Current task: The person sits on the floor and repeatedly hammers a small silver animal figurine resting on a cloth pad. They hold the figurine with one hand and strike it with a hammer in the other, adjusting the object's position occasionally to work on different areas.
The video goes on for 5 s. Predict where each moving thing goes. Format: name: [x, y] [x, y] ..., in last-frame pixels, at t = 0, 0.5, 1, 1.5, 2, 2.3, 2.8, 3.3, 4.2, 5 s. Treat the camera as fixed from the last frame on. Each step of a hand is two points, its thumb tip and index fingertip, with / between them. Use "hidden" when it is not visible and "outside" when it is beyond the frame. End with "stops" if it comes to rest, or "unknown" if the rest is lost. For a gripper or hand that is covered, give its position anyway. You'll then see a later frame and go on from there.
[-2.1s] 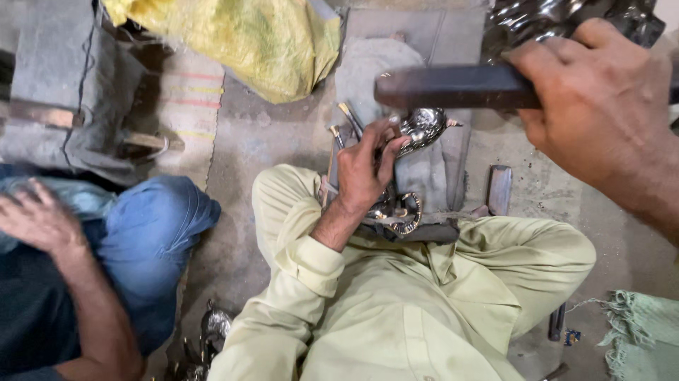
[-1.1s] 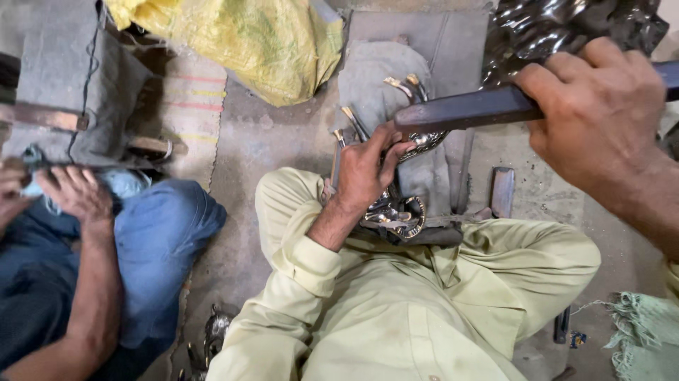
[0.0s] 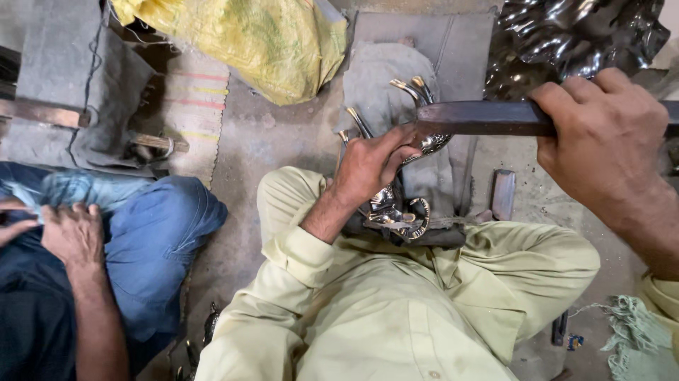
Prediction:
dark wooden mallet bar: [536, 117] [543, 112] [556, 105] [584, 97] [554, 114] [538, 135] [539, 136] [550, 140] [567, 135] [537, 154]
small brown chisel: [414, 140] [416, 135] [420, 134] [419, 136] [419, 137] [421, 136] [426, 138] stops
left hand: [415, 154]/[413, 130] [412, 150]/[412, 121] [417, 152]/[418, 121] [417, 152]/[419, 121] [416, 154]/[423, 123] [415, 155]/[424, 122] [412, 153]/[427, 122] [415, 156]/[430, 128] [415, 156]/[432, 126] [416, 154]/[436, 127]
right hand: [543, 124]/[541, 100] [539, 119]/[547, 93] [543, 123]/[548, 102] [533, 131]/[553, 105] [527, 132]/[551, 109] [535, 144]/[539, 122] [535, 142]/[548, 119] [533, 149]/[548, 132] [531, 155]/[547, 128] [546, 160]/[550, 139]

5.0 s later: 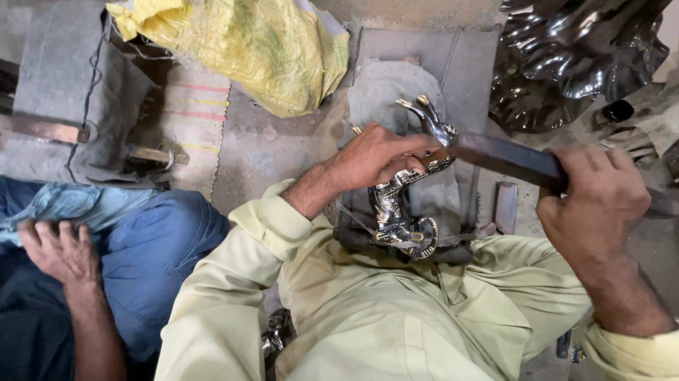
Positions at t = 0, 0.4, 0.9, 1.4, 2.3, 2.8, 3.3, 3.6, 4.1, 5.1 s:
dark wooden mallet bar: [541, 169] [534, 174] [545, 193] [531, 152] [533, 154] [529, 157] [528, 160] [532, 138] [523, 142] [529, 123]
small brown chisel: [433, 157] [439, 158] [417, 125] [431, 144] [434, 151] [438, 149] [435, 150] [434, 141] [435, 141] [425, 140]
left hand: [420, 167]/[440, 141] [415, 168]/[438, 145] [417, 152]/[415, 120] [429, 161]/[431, 129] [424, 169]/[434, 137] [429, 166]/[439, 134] [431, 165]/[440, 135] [429, 161]/[434, 129] [429, 160]/[438, 128] [423, 158]/[425, 128]
right hand: [550, 176]/[555, 155] [539, 188]/[545, 166] [526, 202]/[515, 182] [502, 175]/[514, 166] [519, 167]/[536, 163] [526, 167]/[544, 161] [530, 172]/[543, 166] [528, 160]/[538, 157] [523, 151]/[538, 144] [516, 139]/[532, 135]

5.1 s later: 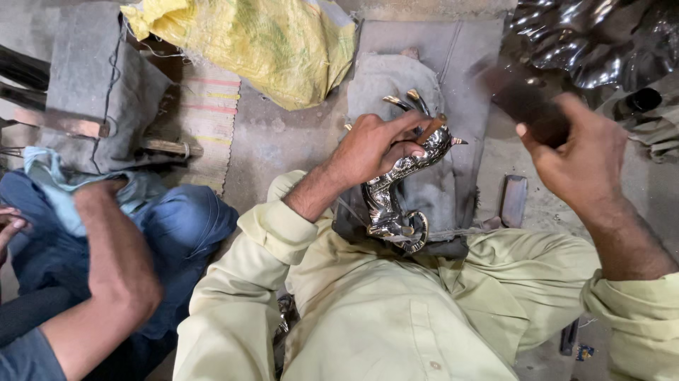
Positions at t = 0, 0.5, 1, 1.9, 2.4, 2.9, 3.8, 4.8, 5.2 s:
dark wooden mallet bar: [539, 114] [564, 109] [549, 118] [507, 81] [522, 68] [519, 88] [540, 86] [548, 149] [526, 159]
small brown chisel: [428, 133] [429, 134] [432, 135] [409, 124] [411, 130] [412, 131] [414, 134] [438, 144] [434, 146]
left hand: [425, 152]/[427, 121] [424, 151]/[432, 120] [423, 153]/[433, 121] [413, 142]/[405, 111] [413, 148]/[411, 114] [411, 147]/[409, 114] [408, 153]/[411, 118] [427, 163]/[442, 130] [425, 164]/[437, 133]
right hand: [525, 132]/[542, 127] [531, 140]/[548, 125] [530, 141]/[547, 137] [510, 108]/[511, 83] [504, 104]/[519, 80] [521, 102]/[533, 81] [537, 114]/[551, 98] [517, 164]/[537, 161] [527, 169]/[542, 159]

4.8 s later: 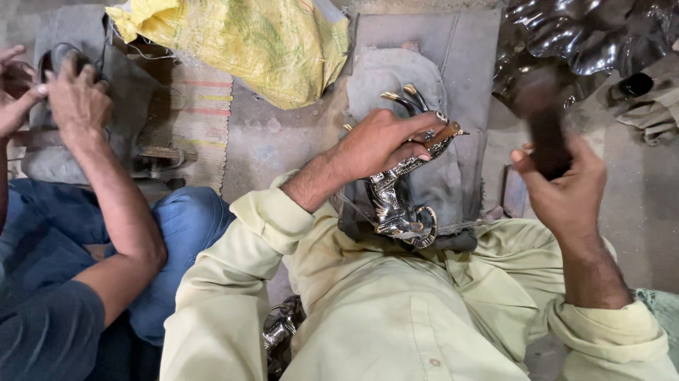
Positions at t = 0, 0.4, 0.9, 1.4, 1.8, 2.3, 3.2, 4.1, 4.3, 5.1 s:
dark wooden mallet bar: [547, 138] [525, 148] [550, 131] [537, 144] [526, 151] [549, 131] [553, 139] [515, 117] [515, 105] [521, 99]
small brown chisel: [439, 137] [435, 139] [436, 138] [437, 140] [424, 150] [431, 147] [435, 148] [396, 147] stops
left hand: [429, 156]/[443, 123] [426, 158]/[437, 126] [425, 157]/[438, 126] [425, 159]/[436, 130] [418, 166]/[430, 136] [421, 163]/[433, 131] [427, 163]/[439, 134] [408, 154]/[397, 133] [412, 154]/[398, 143] [415, 153]/[399, 142]
right hand: [517, 154]/[537, 149] [527, 158]/[541, 147] [519, 157]/[540, 145] [531, 164]/[546, 147] [515, 165]/[531, 144] [537, 152]/[555, 138] [550, 160]/[569, 142] [495, 129]/[521, 112] [519, 106]/[516, 87] [535, 97]/[533, 86]

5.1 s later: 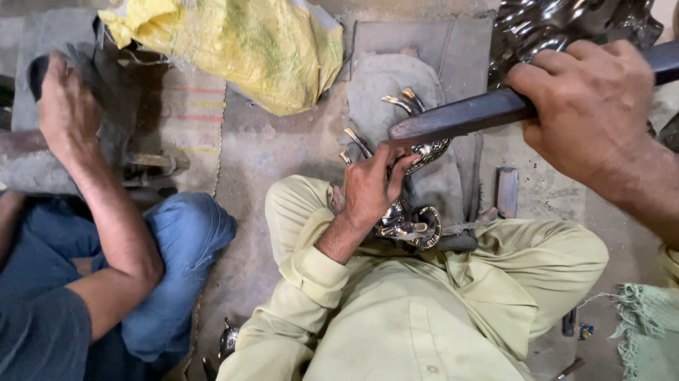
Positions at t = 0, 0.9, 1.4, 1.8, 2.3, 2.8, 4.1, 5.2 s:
dark wooden mallet bar: [515, 103] [522, 91] [501, 82] [500, 82] [501, 76] [507, 70] [544, 169] [520, 197]
small brown chisel: [395, 155] [384, 147] [395, 139] [402, 139] [403, 136] [402, 137] [444, 154] [406, 108]
left hand: [412, 157]/[396, 146] [405, 147]/[389, 131] [409, 147]/[392, 131] [414, 148]/[394, 132] [415, 147]/[397, 128] [414, 148]/[398, 132] [430, 166]/[450, 143] [410, 129]/[409, 100]
right hand: [527, 100]/[526, 90] [535, 110]/[533, 77] [514, 91]/[507, 61] [527, 87]/[517, 67] [524, 85]/[522, 49] [519, 80]/[517, 49] [555, 182]/[562, 160] [498, 223]/[506, 207]

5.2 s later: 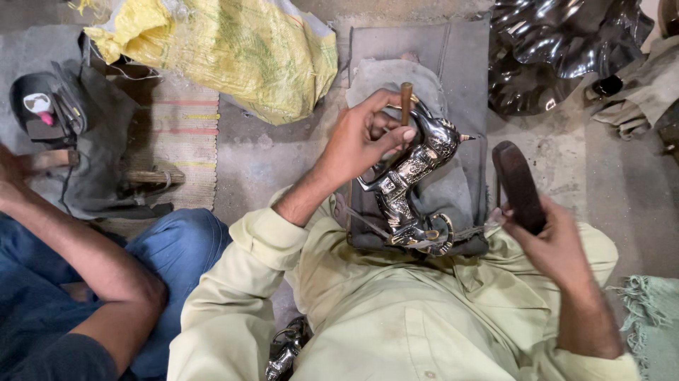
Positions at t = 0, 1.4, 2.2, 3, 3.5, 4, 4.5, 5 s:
dark wooden mallet bar: [522, 196] [529, 82] [507, 95] [512, 97] [505, 85] [521, 72] [521, 84] [545, 70]
small brown chisel: [405, 112] [414, 126] [412, 124] [412, 125] [414, 121] [417, 121] [419, 122] [412, 121]
left hand: [411, 133]/[408, 104] [417, 146]/[409, 117] [416, 146]/[407, 117] [419, 144]/[408, 113] [417, 144]/[409, 113] [419, 144]/[413, 111] [421, 144]/[419, 112] [415, 144]/[410, 112]
right hand: [502, 222]/[508, 207] [502, 110]/[515, 92] [516, 112]/[522, 92] [515, 114]/[514, 89] [510, 110]/[511, 89] [511, 112]/[516, 86] [510, 111]/[521, 91] [525, 102]/[535, 80]

